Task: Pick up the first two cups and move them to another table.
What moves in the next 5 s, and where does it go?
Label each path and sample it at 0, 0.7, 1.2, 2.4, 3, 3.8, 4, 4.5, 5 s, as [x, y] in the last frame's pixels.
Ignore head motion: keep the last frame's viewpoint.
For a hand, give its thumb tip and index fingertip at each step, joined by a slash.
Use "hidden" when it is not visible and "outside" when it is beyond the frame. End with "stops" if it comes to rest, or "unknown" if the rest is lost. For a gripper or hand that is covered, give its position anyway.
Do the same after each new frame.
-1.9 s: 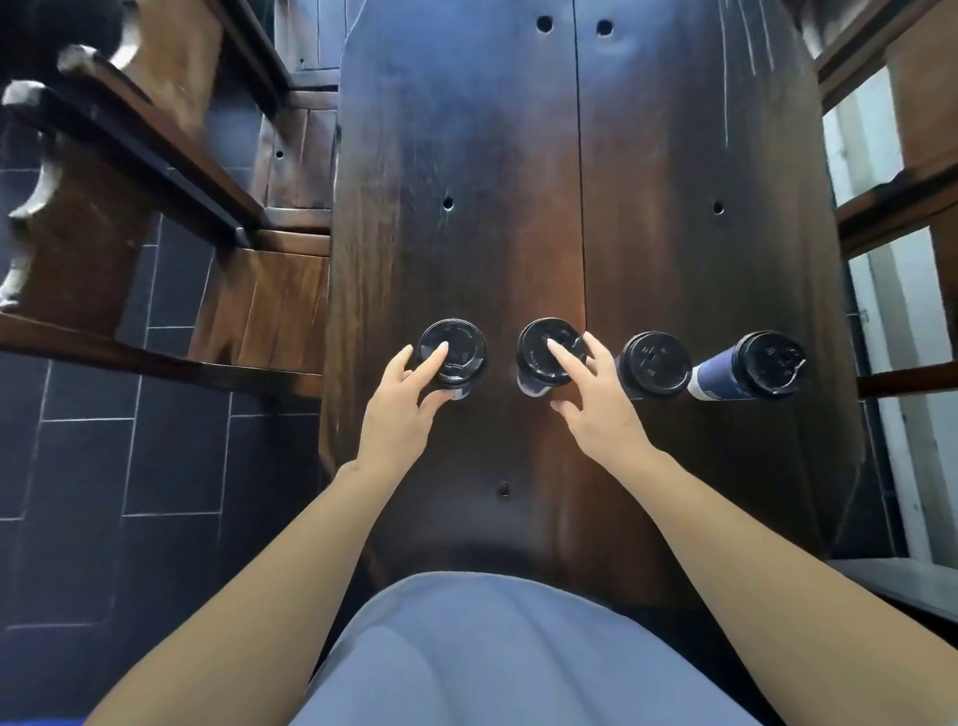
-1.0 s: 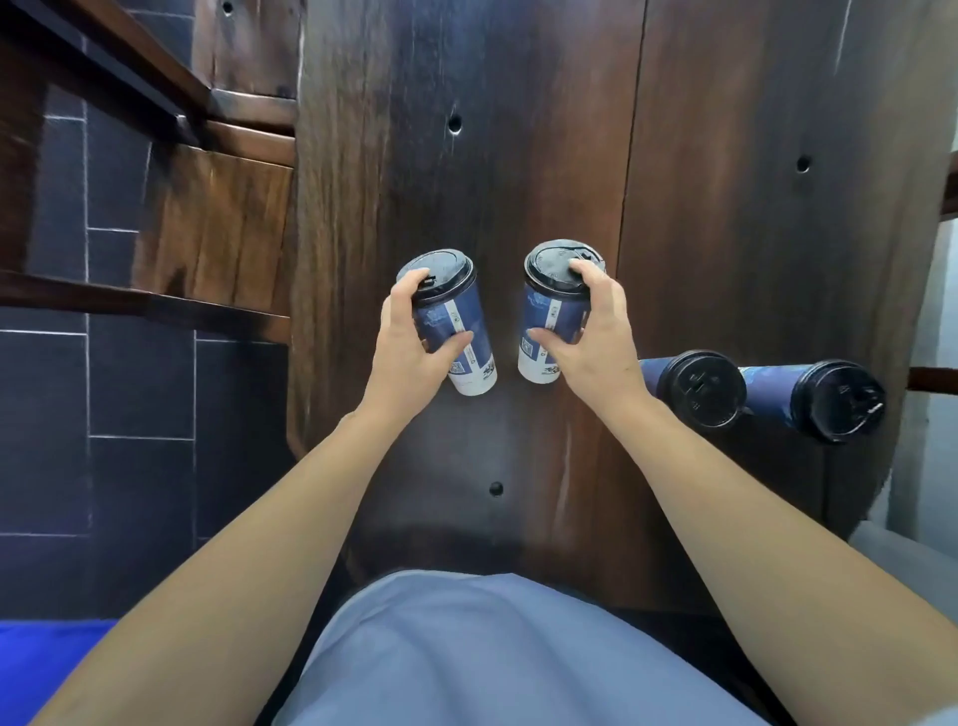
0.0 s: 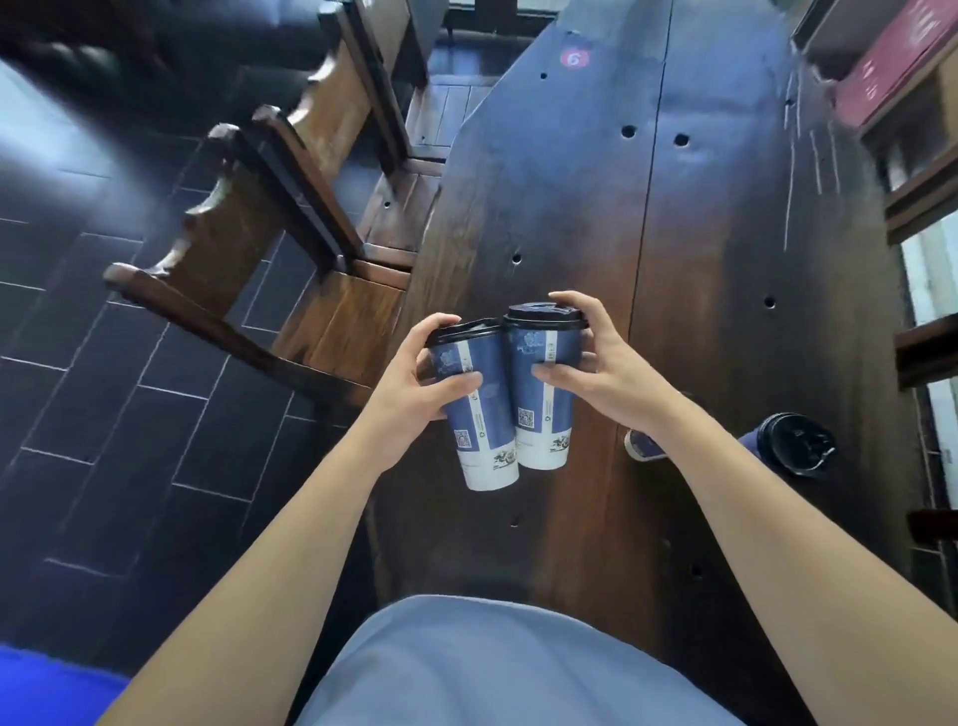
blue paper cup with black lid: [477, 403] [126, 598] outside outside outside outside outside outside outside
blue paper cup with black lid: [545, 385] [287, 478] outside outside outside outside outside outside outside
left hand: [481, 378]/[462, 324] [98, 584]/[35, 537] outside outside outside outside outside outside outside
right hand: [539, 369]/[551, 300] [244, 498]/[222, 421] outside outside outside outside outside outside outside

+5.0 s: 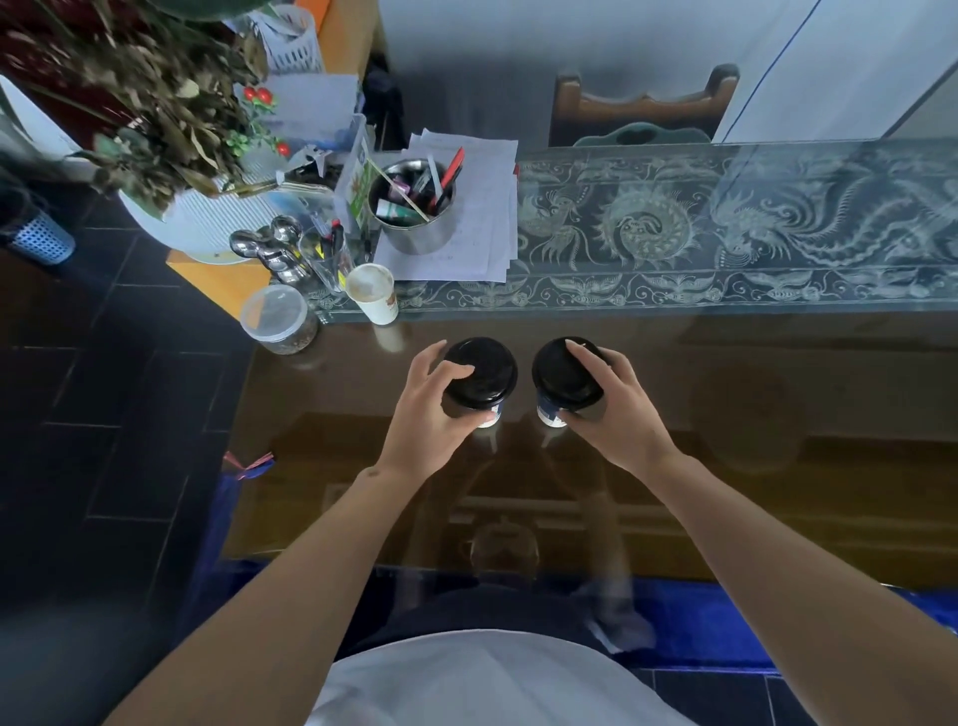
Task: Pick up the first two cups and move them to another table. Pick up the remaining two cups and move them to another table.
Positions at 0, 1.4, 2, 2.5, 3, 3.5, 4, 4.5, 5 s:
left hand: [488, 418]/[471, 376] [406, 524]/[364, 467] outside outside outside outside outside outside outside
right hand: [562, 415]/[572, 345] [476, 502]/[480, 437] outside outside outside outside outside outside outside

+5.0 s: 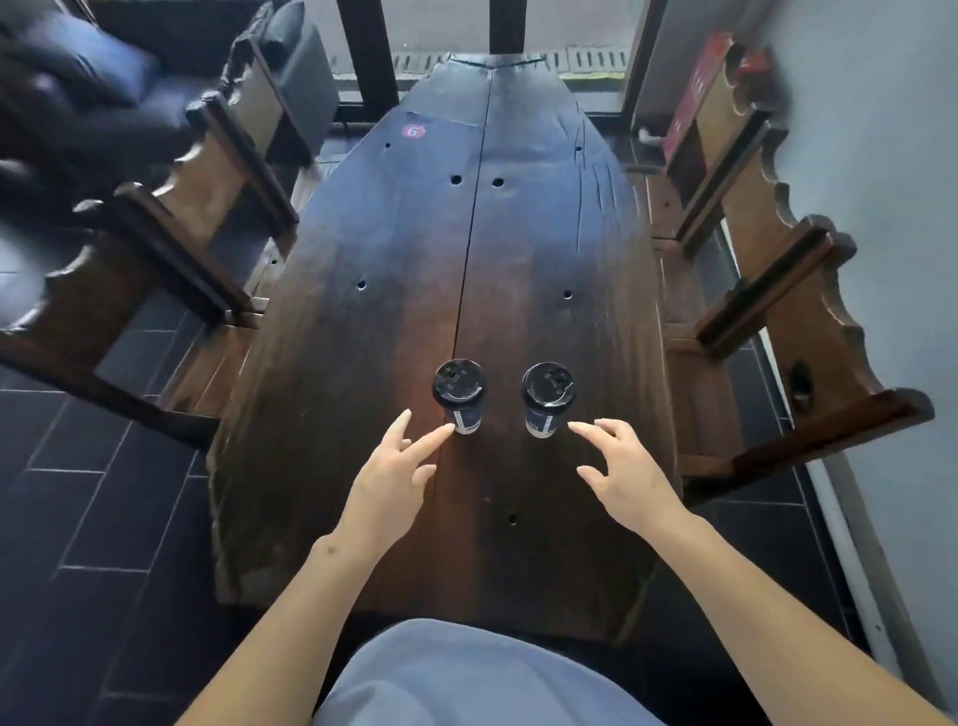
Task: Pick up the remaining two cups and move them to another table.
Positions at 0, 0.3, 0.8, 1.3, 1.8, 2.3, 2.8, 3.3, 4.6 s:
blue paper cup with black lid: [461, 395] [461, 395] [465, 382] [468, 368] [467, 364] [455, 369] [474, 387] [330, 472] outside
blue paper cup with black lid: [546, 398] [546, 398] [543, 383] [540, 372] [536, 364] [565, 359] [596, 370] [451, 423] outside
left hand: [428, 464]/[445, 425] [433, 423]/[441, 389] [455, 395]/[466, 363] [469, 365]/[466, 333] [473, 355]/[464, 321] [468, 372]/[445, 317] [490, 387]/[462, 324] [345, 470]/[293, 412] outside
right hand: [583, 466]/[575, 422] [580, 445]/[570, 399] [557, 404]/[552, 362] [536, 379]/[545, 342] [526, 364]/[542, 321] [554, 371]/[579, 314] [587, 385]/[623, 314] [440, 440]/[451, 363] outside

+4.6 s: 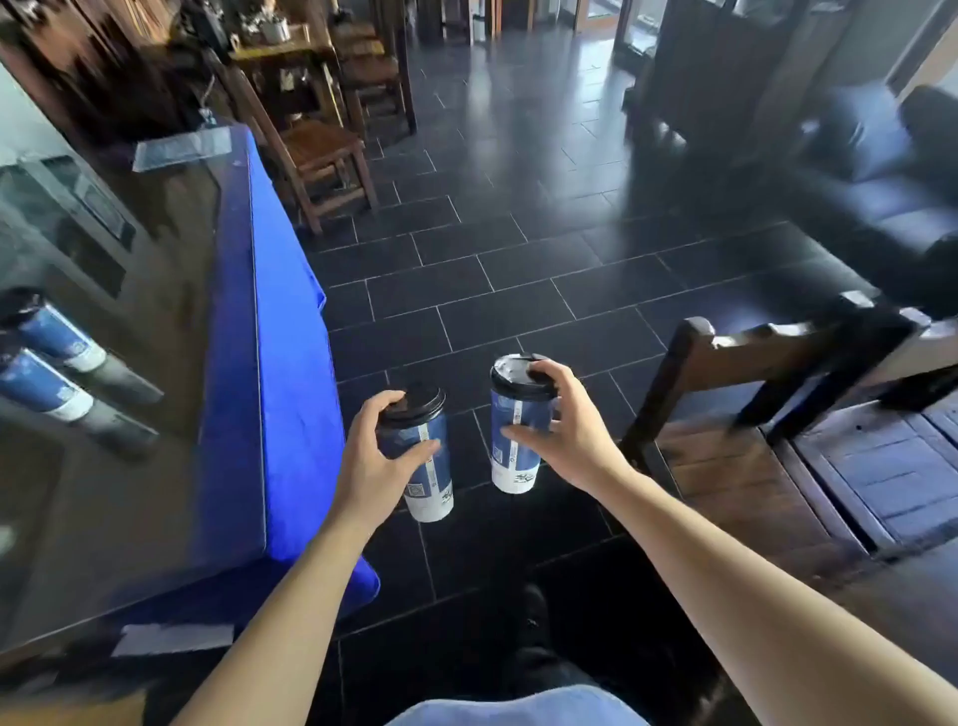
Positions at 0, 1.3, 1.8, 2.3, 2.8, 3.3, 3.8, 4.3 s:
blue paper cup with black lid: [419, 454] [265, 185] [206, 180] [137, 195] [82, 219] [53, 244] [49, 256] [55, 255]
blue paper cup with black lid: [519, 424] [314, 165] [239, 147] [161, 177] [94, 191] [66, 213] [62, 230] [68, 223]
left hand: [434, 447]/[407, 400] [275, 181]/[248, 163] [210, 173]/[170, 165] [139, 189]/[93, 185] [91, 218]/[39, 215] [74, 240]/[23, 246] [79, 254]/[29, 256] [86, 253]/[40, 255]
right hand: [502, 433]/[526, 366] [308, 169]/[306, 138] [235, 152]/[214, 125] [162, 183]/[122, 160] [100, 196]/[54, 181] [82, 219]/[37, 206] [88, 234]/[45, 224] [98, 226]/[52, 214]

